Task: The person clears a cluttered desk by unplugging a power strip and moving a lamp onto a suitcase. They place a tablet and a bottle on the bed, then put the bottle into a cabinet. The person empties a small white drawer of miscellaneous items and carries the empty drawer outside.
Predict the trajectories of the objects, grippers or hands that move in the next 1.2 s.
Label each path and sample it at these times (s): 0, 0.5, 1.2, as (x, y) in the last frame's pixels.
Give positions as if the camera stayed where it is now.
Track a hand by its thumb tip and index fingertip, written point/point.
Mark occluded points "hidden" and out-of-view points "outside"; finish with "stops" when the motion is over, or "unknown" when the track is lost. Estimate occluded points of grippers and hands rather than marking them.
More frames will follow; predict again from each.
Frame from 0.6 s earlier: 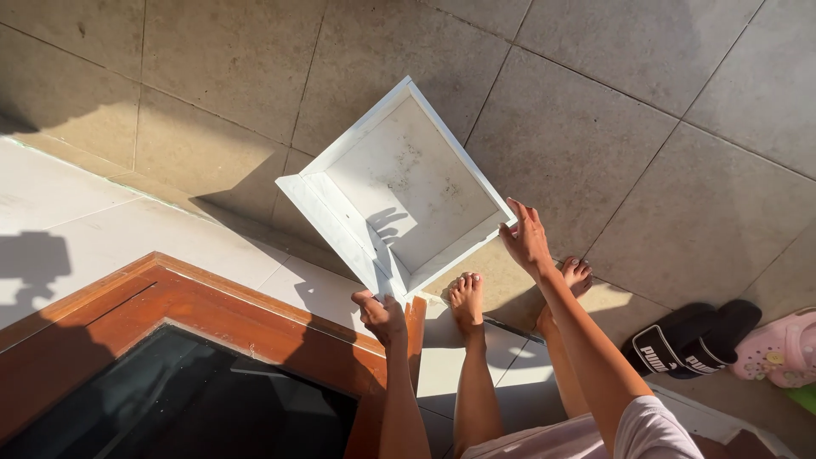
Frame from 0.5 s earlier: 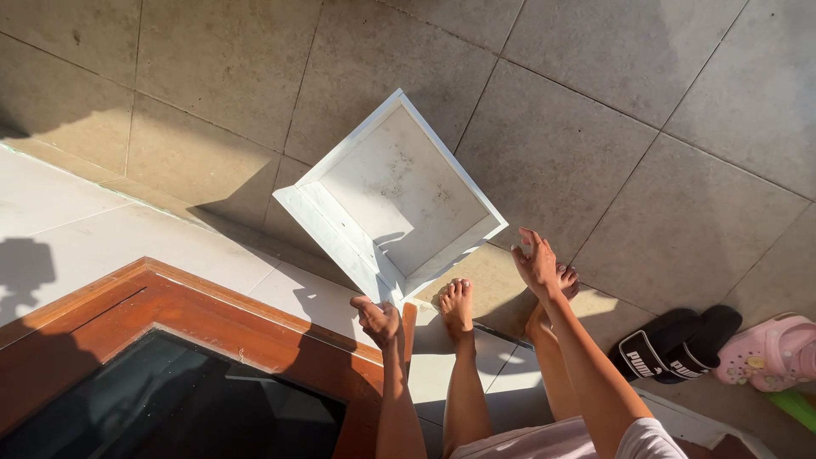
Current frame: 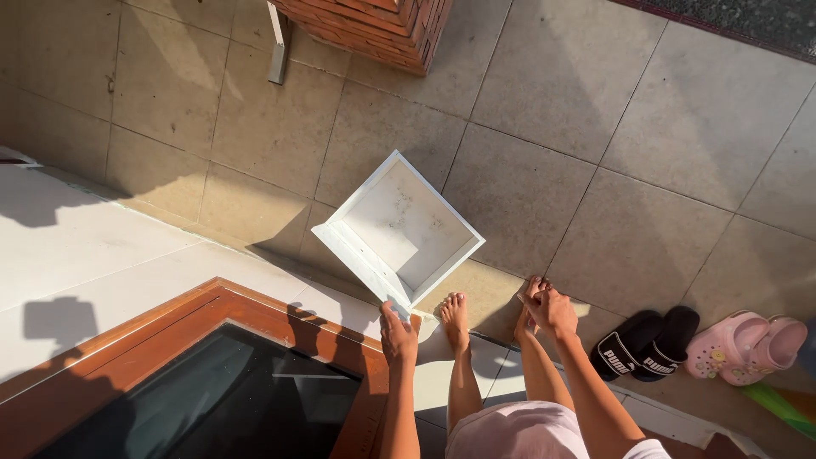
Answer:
left hand: (408, 321)/(395, 304) (451, 273)/(459, 257) (493, 165)/(517, 161)
right hand: (530, 299)/(531, 308) (557, 233)/(566, 209) (520, 237)/(525, 229)

